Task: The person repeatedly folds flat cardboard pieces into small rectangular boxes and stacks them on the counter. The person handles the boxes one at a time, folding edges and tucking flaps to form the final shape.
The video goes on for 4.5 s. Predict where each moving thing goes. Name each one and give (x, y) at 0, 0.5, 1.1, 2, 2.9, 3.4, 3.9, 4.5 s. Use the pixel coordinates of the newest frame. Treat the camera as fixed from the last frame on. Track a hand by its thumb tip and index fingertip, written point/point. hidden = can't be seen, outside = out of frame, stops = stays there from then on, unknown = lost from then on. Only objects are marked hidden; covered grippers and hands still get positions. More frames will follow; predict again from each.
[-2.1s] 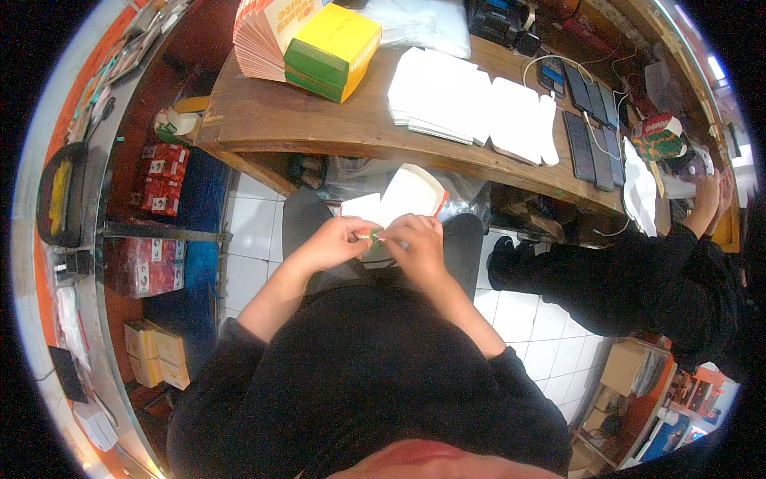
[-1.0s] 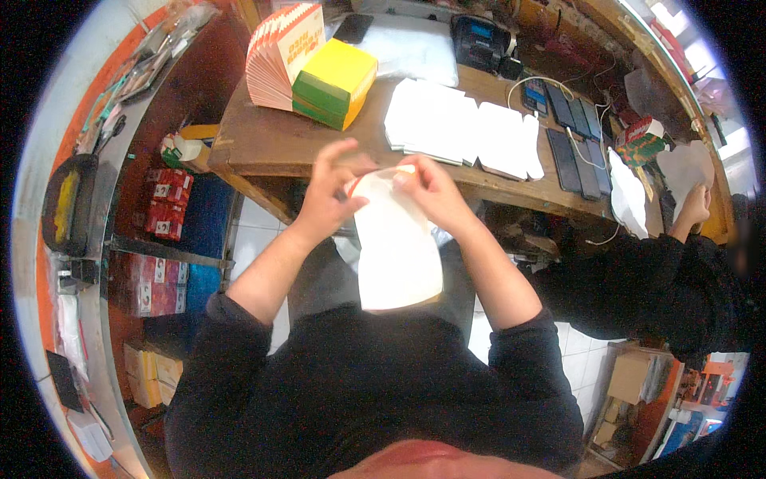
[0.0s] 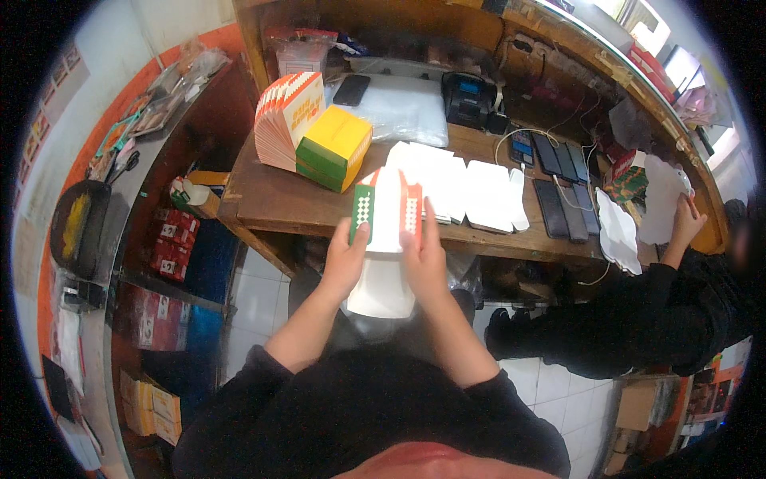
folded yellow, green and orange carton: (385, 234) (370, 267) (355, 256) (323, 132) (331, 135) stops
flat yellow, green and white carton blank: (457, 186) (457, 186) (457, 186) (457, 186) (457, 186) (454, 181) (415, 242) (409, 333)
left hand: (364, 222)/(366, 219) (356, 234)/(360, 231) (308, 210)/(323, 220) (270, 242)/(289, 231) (297, 265)/(313, 261) outside outside outside
right hand: (399, 239)/(409, 207) (403, 262)/(435, 220) (370, 274)/(387, 240) (343, 145)/(342, 104) (421, 207)/(426, 186) (437, 190)/(430, 184) (457, 250)/(429, 225) (435, 311)/(415, 297)

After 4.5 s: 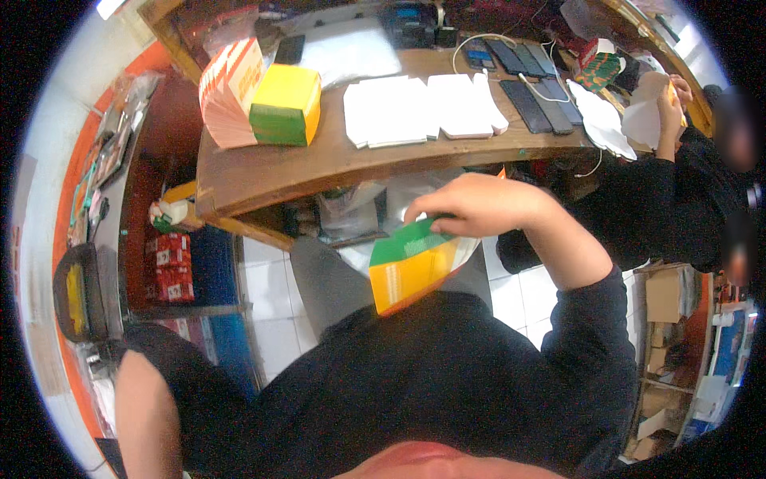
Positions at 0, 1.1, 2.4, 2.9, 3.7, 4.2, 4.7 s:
flat yellow, green and white carton blank: (416, 260) (361, 239) (371, 251) (350, 224) (377, 218) (420, 227) (389, 248)
left hand: outside (296, 411)/(323, 417) (383, 258)/(375, 250) (350, 227)/(353, 221) (380, 238)/(376, 218) (402, 244)/(398, 228) (386, 253)/(383, 250)
right hand: (437, 230)/(412, 222) (401, 220)/(389, 208) (383, 242)/(380, 229) (373, 246)/(370, 227) (380, 233)/(380, 231) (436, 232)/(442, 221) (413, 245)/(407, 241)

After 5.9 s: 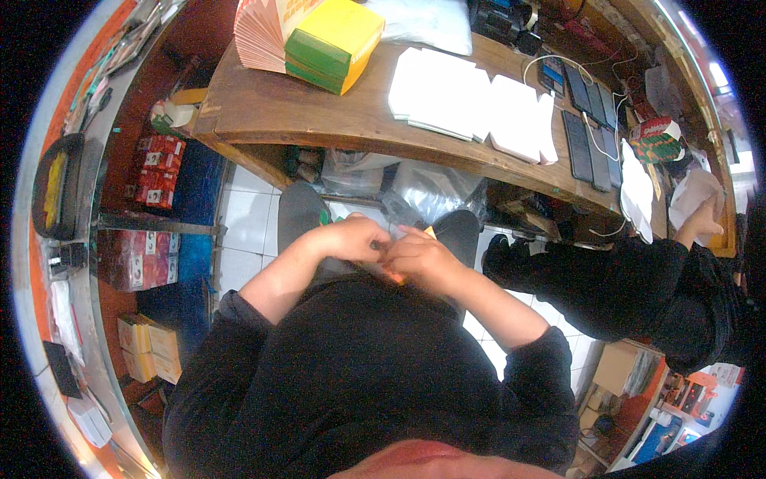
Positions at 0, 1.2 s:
flat yellow, green and white carton blank: (385, 254) (366, 225)
left hand: (377, 261)/(384, 252) (382, 213)/(386, 210)
right hand: (400, 273)/(395, 271) (408, 213)/(413, 211)

